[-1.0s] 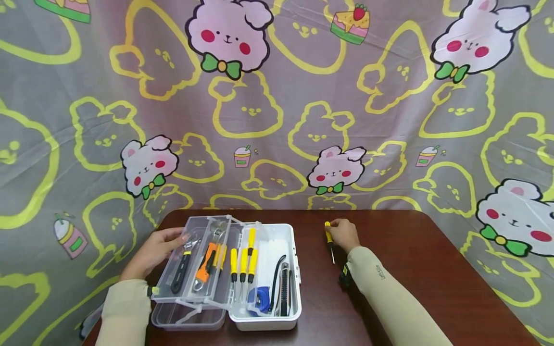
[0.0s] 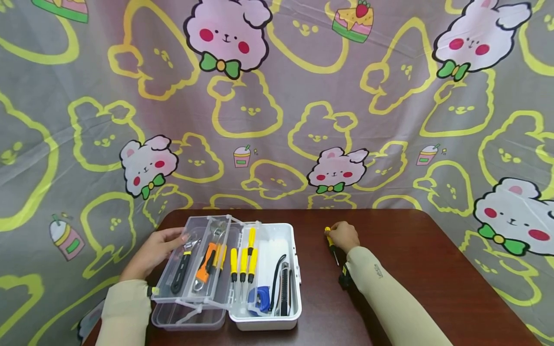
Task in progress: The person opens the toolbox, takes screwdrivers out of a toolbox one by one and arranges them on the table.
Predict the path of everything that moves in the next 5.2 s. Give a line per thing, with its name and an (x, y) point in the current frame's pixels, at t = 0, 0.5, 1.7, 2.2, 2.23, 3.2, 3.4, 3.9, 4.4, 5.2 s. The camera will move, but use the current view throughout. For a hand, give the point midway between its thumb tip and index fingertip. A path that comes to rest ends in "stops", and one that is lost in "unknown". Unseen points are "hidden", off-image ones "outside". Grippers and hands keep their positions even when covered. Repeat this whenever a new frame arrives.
right hand: (328, 233) (328, 234) (312, 219) (294, 214) (293, 214) (256, 227) (248, 231) (234, 244) (232, 256) (231, 264)

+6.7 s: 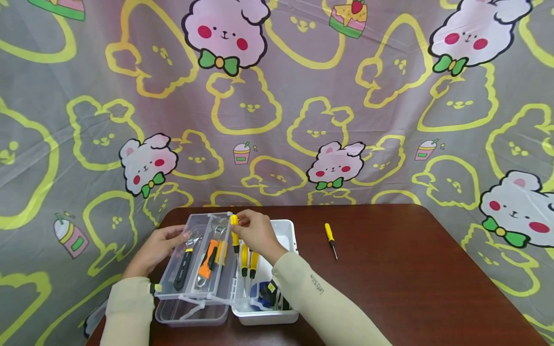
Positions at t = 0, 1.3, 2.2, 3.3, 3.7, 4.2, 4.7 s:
yellow-handled screwdriver: (235, 238) (264, 224) (289, 217) (314, 219) (323, 222) (330, 223) (335, 230)
right hand: (232, 222) (260, 206) (286, 200) (311, 203) (319, 206) (326, 209) (331, 215)

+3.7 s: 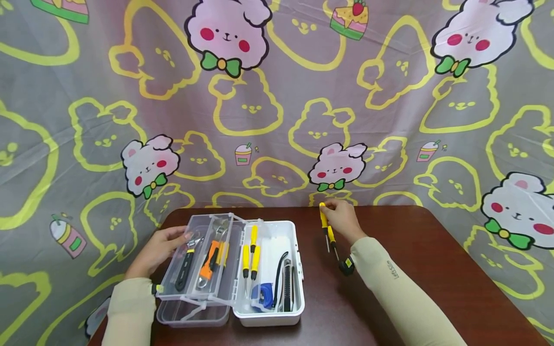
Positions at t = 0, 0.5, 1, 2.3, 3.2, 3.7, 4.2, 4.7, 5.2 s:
yellow-handled screwdriver: (325, 223) (332, 224) (337, 231) (337, 237) stops
right hand: (320, 207) (328, 210) (333, 216) (336, 228) (336, 229) (341, 228) (333, 221) (314, 216) (294, 219)

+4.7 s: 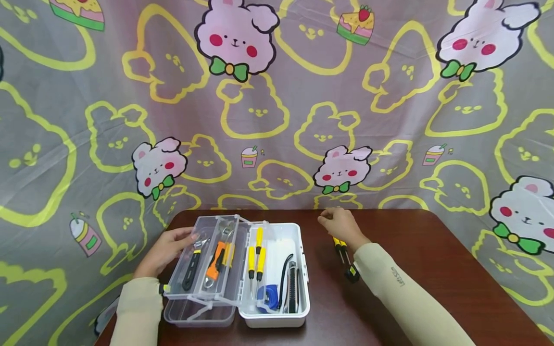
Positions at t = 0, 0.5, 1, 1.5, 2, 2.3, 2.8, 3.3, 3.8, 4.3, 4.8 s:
yellow-handled screwdriver: (252, 266) (252, 266) (252, 266) (252, 266) (252, 266) (252, 266) (247, 267) (248, 267) (249, 265) (247, 261) (251, 255)
right hand: (319, 218) (299, 220) (278, 226) (260, 232) (248, 245) (247, 251) (244, 259) (245, 258) (244, 254) (242, 245) (245, 238)

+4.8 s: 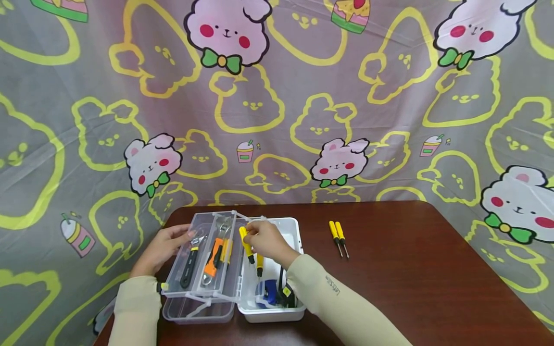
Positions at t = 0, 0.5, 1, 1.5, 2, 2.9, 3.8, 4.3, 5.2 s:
yellow-handled screwdriver: (248, 251) (249, 247) (256, 241) (271, 236) (283, 231) (308, 230) (327, 228) (335, 227) (346, 230)
right hand: (242, 235) (242, 228) (250, 224) (265, 219) (278, 215) (303, 214) (322, 212) (331, 213) (342, 216)

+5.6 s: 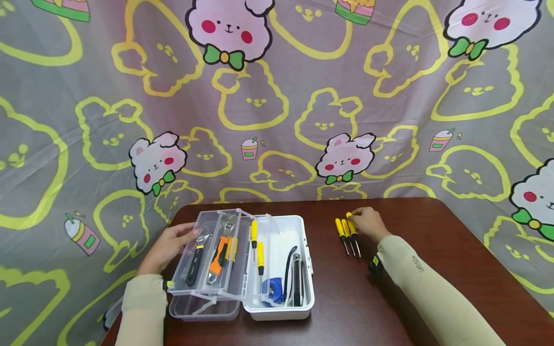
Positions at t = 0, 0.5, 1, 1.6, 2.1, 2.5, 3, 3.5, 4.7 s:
right hand: (349, 216) (351, 220) (351, 222) (351, 224) (351, 226) (352, 225) (353, 225) (343, 219) (291, 207)

